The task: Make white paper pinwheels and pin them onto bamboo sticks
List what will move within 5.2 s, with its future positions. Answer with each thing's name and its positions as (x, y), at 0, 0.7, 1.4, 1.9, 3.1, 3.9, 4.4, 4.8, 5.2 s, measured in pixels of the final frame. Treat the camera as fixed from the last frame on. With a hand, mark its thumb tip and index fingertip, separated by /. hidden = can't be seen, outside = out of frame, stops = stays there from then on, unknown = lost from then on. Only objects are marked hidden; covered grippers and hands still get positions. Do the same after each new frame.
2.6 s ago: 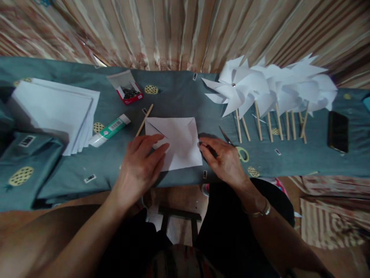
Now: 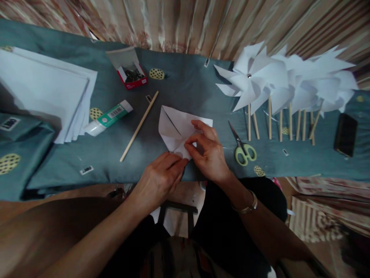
white paper pinwheel: (183, 139) (183, 139) (183, 139) (183, 140) (187, 138) (176, 134) (176, 134) (184, 141) (183, 140)
left hand: (183, 168)/(189, 162) (183, 167)/(189, 162) (183, 167)/(188, 163) (183, 167)/(187, 163) (182, 166)/(185, 161) (186, 167)/(185, 161) (183, 164)/(183, 166) (183, 172)/(182, 173) (182, 172)/(189, 163)
right hand: (188, 145)/(186, 146) (186, 145)/(186, 145) (187, 145)/(186, 145) (188, 145)/(182, 145) (207, 124)/(202, 109) (207, 142)/(201, 138) (211, 150)/(200, 140) (201, 161)/(200, 160) (191, 150)/(190, 152)

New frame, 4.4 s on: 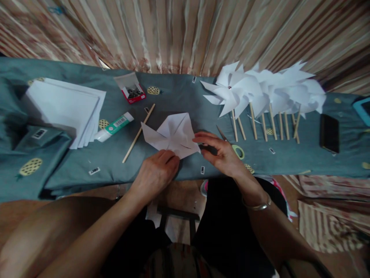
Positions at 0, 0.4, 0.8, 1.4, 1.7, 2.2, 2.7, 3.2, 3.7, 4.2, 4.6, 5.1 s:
white paper pinwheel: (171, 138) (177, 143) stops
left hand: (177, 164)/(177, 165) (176, 169)/(177, 171) (176, 170)/(182, 162) (177, 168)/(180, 163) (177, 167)/(181, 164) (177, 167)/(180, 164) (176, 167)/(180, 164) (176, 166)/(179, 166) (176, 167)/(179, 165) (156, 152)/(164, 148) (183, 170)/(183, 167) (178, 168)/(178, 169)
right hand: (202, 150)/(191, 142) (192, 160)/(192, 159) (185, 152)/(183, 153) (184, 151)/(183, 152) (184, 151)/(183, 153) (183, 152)/(177, 148) (185, 152)/(176, 148) (180, 154)/(172, 147) (196, 139)/(188, 126) (201, 142)/(198, 137) (202, 148)/(201, 139) (212, 150)/(200, 147)

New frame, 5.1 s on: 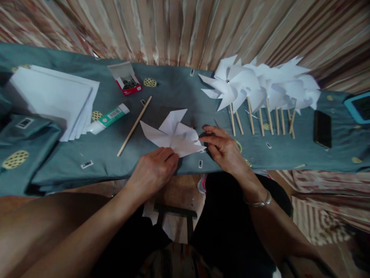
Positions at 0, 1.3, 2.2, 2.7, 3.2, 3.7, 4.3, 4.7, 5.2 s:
left hand: (175, 161)/(175, 163) (176, 168)/(183, 159) (175, 167)/(183, 159) (176, 165)/(183, 159) (176, 166)/(183, 160) (176, 165)/(182, 158) (163, 162)/(169, 155) (170, 152)/(179, 145) (173, 150)/(179, 146)
right hand: (210, 143)/(197, 141) (182, 145)/(182, 147) (182, 145)/(183, 146) (182, 145)/(176, 145) (183, 146)/(175, 144) (181, 147)/(172, 144) (181, 147)/(172, 143) (185, 147)/(173, 142) (188, 146)/(174, 141)

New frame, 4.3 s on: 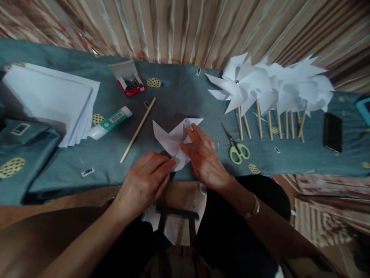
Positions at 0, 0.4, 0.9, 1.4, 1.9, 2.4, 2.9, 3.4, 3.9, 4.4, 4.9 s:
left hand: (169, 170)/(176, 163) (176, 159)/(186, 151) (180, 156)/(185, 152) (179, 156)/(184, 153) (180, 156)/(185, 153) (181, 155)/(184, 154) (181, 155)/(184, 153) (180, 155)/(185, 154) (180, 156)/(183, 154) (179, 157)/(185, 153) (159, 150)/(156, 139)
right hand: (188, 153)/(178, 148) (191, 153)/(179, 146) (195, 152)/(180, 145) (198, 154)/(181, 146) (192, 150)/(180, 146) (199, 151)/(183, 143) (194, 150)/(181, 144) (189, 148)/(175, 140) (198, 155)/(179, 143) (192, 156)/(180, 148) (194, 150)/(180, 148)

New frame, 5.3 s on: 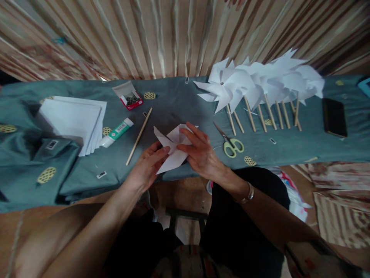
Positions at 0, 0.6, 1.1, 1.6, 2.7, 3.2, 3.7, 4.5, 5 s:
white paper pinwheel: (176, 146) (176, 139) (177, 137) (179, 140) (73, 100) outside outside outside outside
left hand: (174, 148)/(173, 142) (182, 143)/(174, 136) (185, 141)/(179, 135) (183, 142)/(181, 137) (95, 109)/(79, 107) (18, 99)/outside outside outside outside
right hand: (187, 150)/(177, 149) (174, 175)/(175, 142) (187, 173)/(180, 141) (178, 175)/(177, 144) (233, 125)/(228, 126) (183, 137)/(180, 139) (132, 99)/(127, 102) (123, 103)/(124, 103) unknown

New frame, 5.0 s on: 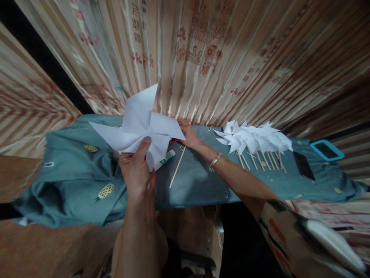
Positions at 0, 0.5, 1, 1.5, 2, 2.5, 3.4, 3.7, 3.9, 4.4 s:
white paper pinwheel: (147, 131) (185, 138) (202, 144) (205, 145) (207, 149) (222, 158) (222, 160) stops
small metal thumbtack: hidden hidden hidden hidden (216, 170) (228, 163) (225, 163) stops
left hand: (153, 137)/(145, 136) (190, 141)/(182, 141) (204, 147)/(198, 146) (208, 148)/(203, 144) (211, 152)/(206, 150) (224, 162)/(219, 158) (226, 164)/(220, 160) (225, 165)/(221, 161) (224, 165)/(222, 162) (226, 167)/(223, 164)

